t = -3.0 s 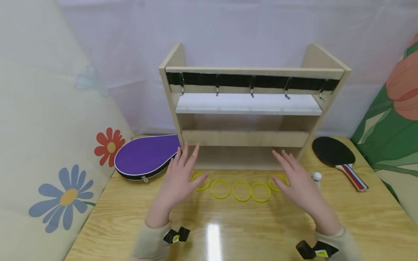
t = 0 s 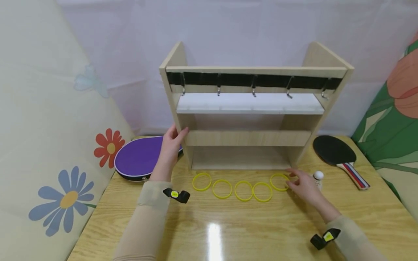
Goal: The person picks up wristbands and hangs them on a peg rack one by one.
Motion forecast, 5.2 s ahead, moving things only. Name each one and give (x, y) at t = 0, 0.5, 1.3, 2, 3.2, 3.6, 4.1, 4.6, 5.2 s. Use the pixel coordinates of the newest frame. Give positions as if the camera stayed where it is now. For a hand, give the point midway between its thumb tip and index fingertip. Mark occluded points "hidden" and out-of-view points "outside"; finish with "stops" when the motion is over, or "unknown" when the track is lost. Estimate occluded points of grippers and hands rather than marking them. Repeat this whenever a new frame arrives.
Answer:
yellow wristband: (280, 182) (280, 182) (280, 182) (278, 181) (270, 174) (265, 173) (255, 169) (243, 160) (227, 145)
right hand: (271, 175) (270, 177) (270, 178) (271, 177) (263, 166) (258, 165) (250, 163) (239, 155) (225, 145)

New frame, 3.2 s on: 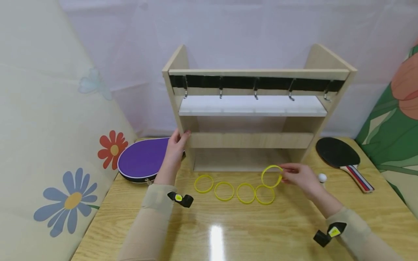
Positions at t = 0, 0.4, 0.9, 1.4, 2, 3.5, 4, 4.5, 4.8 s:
yellow wristband: (272, 176) (267, 175) (257, 171) (245, 162) (229, 147) (194, 108) (191, 103) stops
right hand: (266, 168) (260, 167) (253, 165) (242, 158) (227, 147) (194, 114) (190, 109) stops

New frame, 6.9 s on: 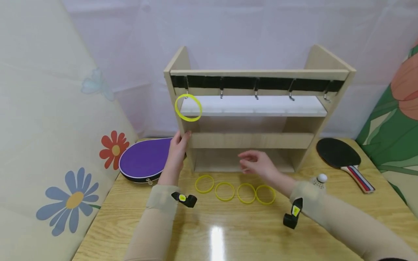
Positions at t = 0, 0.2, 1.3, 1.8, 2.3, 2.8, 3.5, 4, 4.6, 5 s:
yellow wristband: (266, 194) (266, 194) (266, 194) (266, 194) (266, 194) (266, 194) (268, 193) (267, 185) (264, 181) (261, 177)
right hand: (226, 159) (231, 164) (250, 177) (253, 182) (254, 185) (255, 186) (257, 184) (258, 179) (256, 174) (254, 170)

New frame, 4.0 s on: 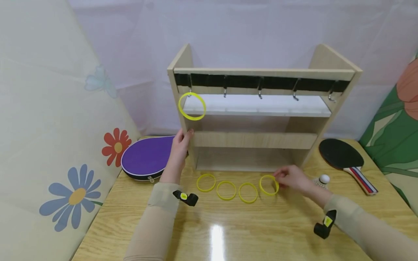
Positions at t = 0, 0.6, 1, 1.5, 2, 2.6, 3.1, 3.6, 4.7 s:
yellow wristband: (269, 185) (266, 181) (264, 177) (262, 169) (262, 159) (253, 147) (246, 136) (238, 129) (227, 106)
right hand: (260, 178) (258, 174) (255, 169) (256, 162) (258, 153) (250, 144) (244, 135) (235, 129) (224, 111)

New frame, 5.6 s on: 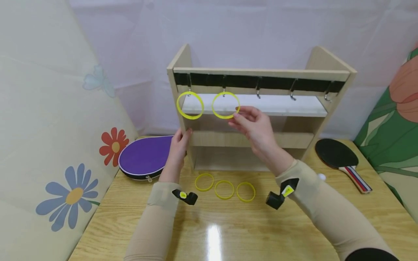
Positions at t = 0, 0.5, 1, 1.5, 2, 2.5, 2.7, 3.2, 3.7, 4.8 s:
right hand: (221, 113) (219, 113) (220, 118) (225, 133) (228, 147) (234, 160) (235, 164) (238, 172) (239, 180) (239, 185)

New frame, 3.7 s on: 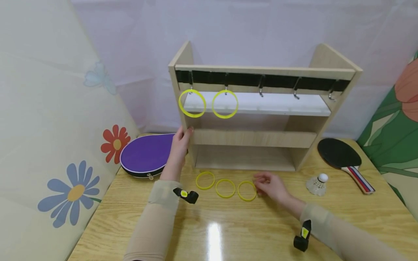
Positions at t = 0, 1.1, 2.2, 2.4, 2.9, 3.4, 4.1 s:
yellow wristband: (247, 191) (247, 191) (248, 192) (249, 192) (251, 186) (253, 175) (258, 164)
right hand: (240, 179) (240, 184) (241, 185) (242, 185) (245, 181) (248, 170) (253, 159)

